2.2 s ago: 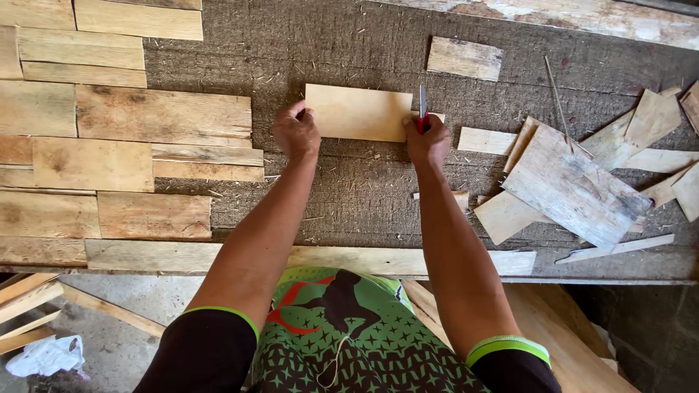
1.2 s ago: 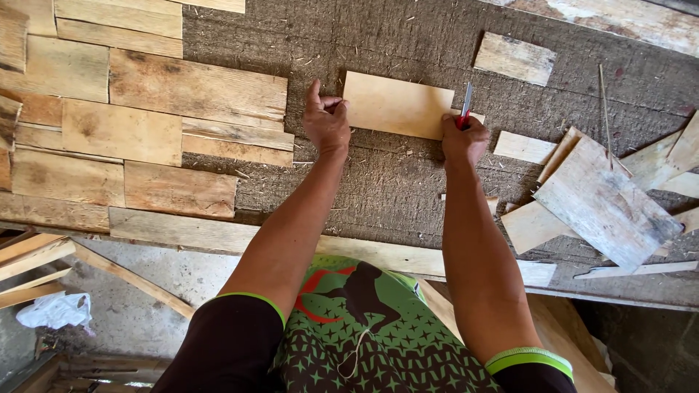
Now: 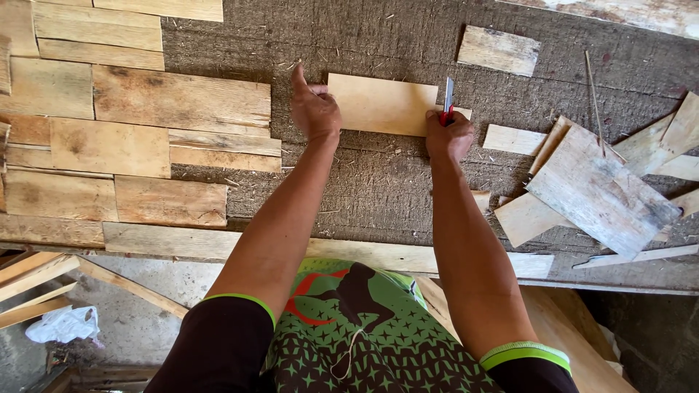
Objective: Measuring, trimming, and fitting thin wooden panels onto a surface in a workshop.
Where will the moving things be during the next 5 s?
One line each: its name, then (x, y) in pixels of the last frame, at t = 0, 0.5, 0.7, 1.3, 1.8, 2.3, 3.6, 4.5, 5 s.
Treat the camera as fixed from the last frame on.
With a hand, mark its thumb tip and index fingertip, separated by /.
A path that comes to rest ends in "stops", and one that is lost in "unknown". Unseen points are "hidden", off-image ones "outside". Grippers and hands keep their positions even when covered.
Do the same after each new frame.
red utility knife: (447, 110) (448, 112) (448, 112) (441, 112) (443, 146) (429, 133) (436, 130) (430, 140) (434, 149)
left hand: (318, 93)/(296, 63) (326, 94)/(297, 62) (338, 93)/(307, 61) (395, 122)/(412, 111) (398, 130)/(420, 102) (389, 135)/(425, 102) (389, 133)/(426, 99) (398, 134)/(426, 107) (388, 127)/(425, 103)
right hand: (430, 114)/(438, 121) (432, 116)/(438, 122) (432, 115)/(440, 120) (430, 115)/(438, 119) (442, 141)/(452, 130) (434, 144)/(438, 129) (440, 142)/(440, 126) (435, 154)/(434, 131) (442, 158)/(437, 143)

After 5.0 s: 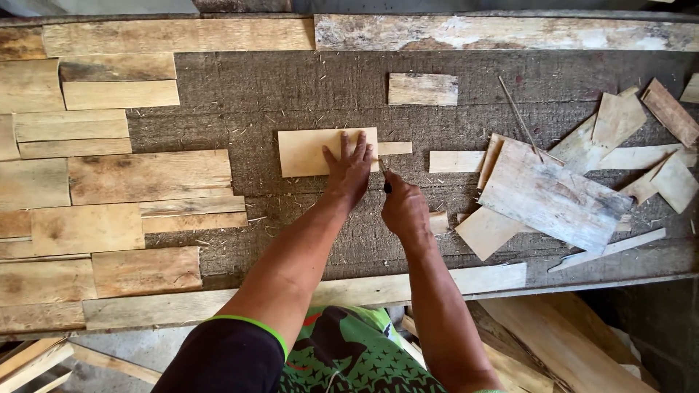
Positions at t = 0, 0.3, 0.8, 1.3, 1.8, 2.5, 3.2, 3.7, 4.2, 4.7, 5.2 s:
red utility knife: (387, 181) (385, 166) (384, 171) (388, 176) (384, 166) (388, 180) (380, 165) (412, 176) (403, 189) (394, 204) (384, 220)
small wood offcut: hidden hidden hidden hidden hidden hidden hidden hidden hidden (366, 148) (206, 314)
left hand: (341, 169)/(371, 142) (343, 170)/(373, 140) (356, 167)/(373, 143) (355, 158)/(370, 136) (353, 165)/(372, 141) (351, 161)/(371, 140) (358, 158)/(372, 140) (353, 161)/(370, 137) (356, 178)/(359, 141) (318, 252)/(313, 233) (221, 315)/(216, 302)
right hand: (395, 188)/(389, 175) (393, 174)/(389, 160) (393, 180)/(385, 161) (393, 182)/(389, 178) (389, 171)/(387, 154) (395, 185)/(389, 176) (388, 175)/(384, 156) (411, 185)/(412, 174) (403, 147)/(396, 149) (367, 152)/(370, 146) (231, 301)/(224, 286)

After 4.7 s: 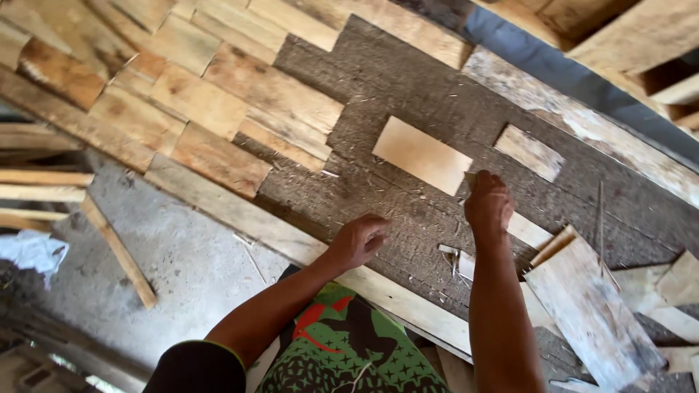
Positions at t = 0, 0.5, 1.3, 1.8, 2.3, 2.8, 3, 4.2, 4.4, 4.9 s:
pale rectangular wood panel: (423, 155) (423, 155) (423, 155) (425, 163) (539, 205) (547, 230) stops
narrow wood strip: (460, 191) (460, 191) (460, 191) (460, 191) (460, 191) (451, 164) (459, 165) (311, 192) (304, 187) (311, 182)
small wood offcut: (471, 179) (256, 239) (165, 195) hidden hidden hidden hidden hidden hidden hidden
left hand: (386, 240)/(388, 222) (267, 248)/(268, 235) (197, 236)/(188, 245) (207, 232)/(171, 226) (277, 220)/(274, 211) (280, 229)/(277, 220) (276, 232)/(275, 223) (262, 175)/(260, 165) (246, 168)/(244, 159) (250, 162)/(249, 150)
right hand: (467, 184)/(471, 180) (285, 240)/(286, 225) (375, 193)/(380, 171) (417, 192)/(422, 141) (505, 232)/(568, 207) (445, 171)/(440, 156) (453, 177)/(452, 162) (294, 204)/(298, 190) (305, 205)/(308, 193) (320, 201)/(323, 201)

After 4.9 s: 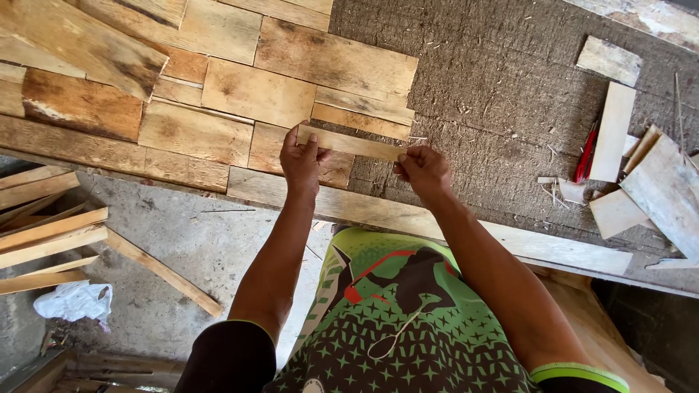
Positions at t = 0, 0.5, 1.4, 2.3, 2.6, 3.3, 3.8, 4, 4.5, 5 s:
narrow wood strip: (352, 145) (367, 130) (362, 138) (359, 137) (359, 137) (360, 138) (354, 140) (343, 135) (382, 157) (360, 141)
left hand: (315, 134)/(307, 121) (313, 152)/(312, 140) (323, 154)/(319, 138) (329, 157)/(320, 140) (329, 158)/(320, 139) (327, 156)/(320, 138) (333, 154)/(328, 155) (355, 151)/(361, 149) (352, 159)/(371, 149) (314, 144)/(305, 128)
right hand: (402, 157)/(402, 156) (416, 143)/(415, 143) (407, 150)/(407, 149) (405, 149)/(408, 148) (408, 149)/(409, 152) (408, 151)/(407, 154) (405, 161)/(403, 165) (384, 171)/(383, 179) (436, 153)/(417, 160) (408, 155)/(407, 155)

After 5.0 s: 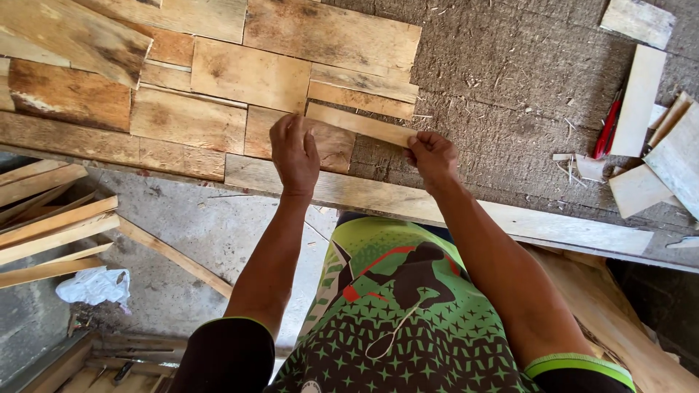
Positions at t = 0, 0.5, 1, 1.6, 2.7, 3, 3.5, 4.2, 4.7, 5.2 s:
narrow wood strip: (362, 124) (358, 121) (356, 121) (355, 120) (355, 119) (355, 120) (354, 120) (353, 119) stops
left hand: (311, 129)/(300, 112) (315, 136)/(309, 120) (316, 138)/(310, 120) (313, 137)/(310, 121) (312, 135)/(309, 119) (312, 135)/(308, 117) (311, 115)/(310, 96) (310, 114)/(309, 95) (324, 126)/(319, 105) (337, 144)/(326, 119)
right hand: (411, 139)/(411, 138) (405, 134)/(406, 133) (408, 131)/(411, 129) (407, 132)/(410, 129) (408, 132)/(410, 129) (409, 131)/(411, 128) (411, 119)/(412, 112) (411, 117)/(409, 112) (396, 136)/(408, 125) (393, 141)/(405, 125)

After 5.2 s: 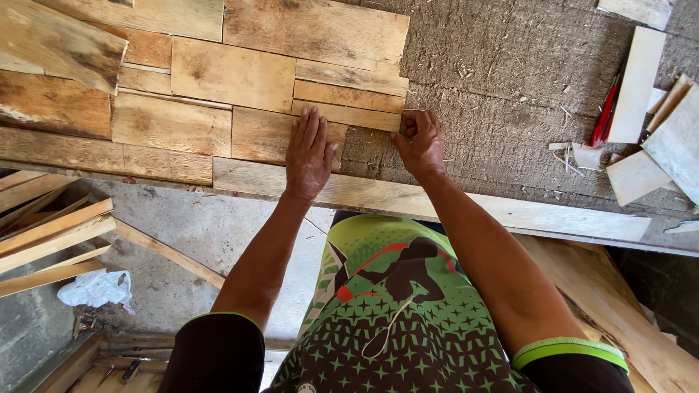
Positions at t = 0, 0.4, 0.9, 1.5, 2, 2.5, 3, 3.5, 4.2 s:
left hand: (335, 142)/(323, 117) (337, 142)/(324, 116) (337, 143)/(323, 116) (334, 124)/(314, 93) (334, 122)/(312, 93) (339, 107)/(313, 74) (339, 106)/(313, 72) (338, 107)/(312, 72) (341, 163)/(318, 136)
right hand: (393, 136)/(405, 119) (393, 137)/(405, 119) (392, 138)/(404, 119) (392, 127)/(410, 101) (402, 119)/(414, 100) (405, 108)/(412, 81) (404, 106)/(412, 79) (407, 106)/(413, 79) (397, 144)/(411, 118)

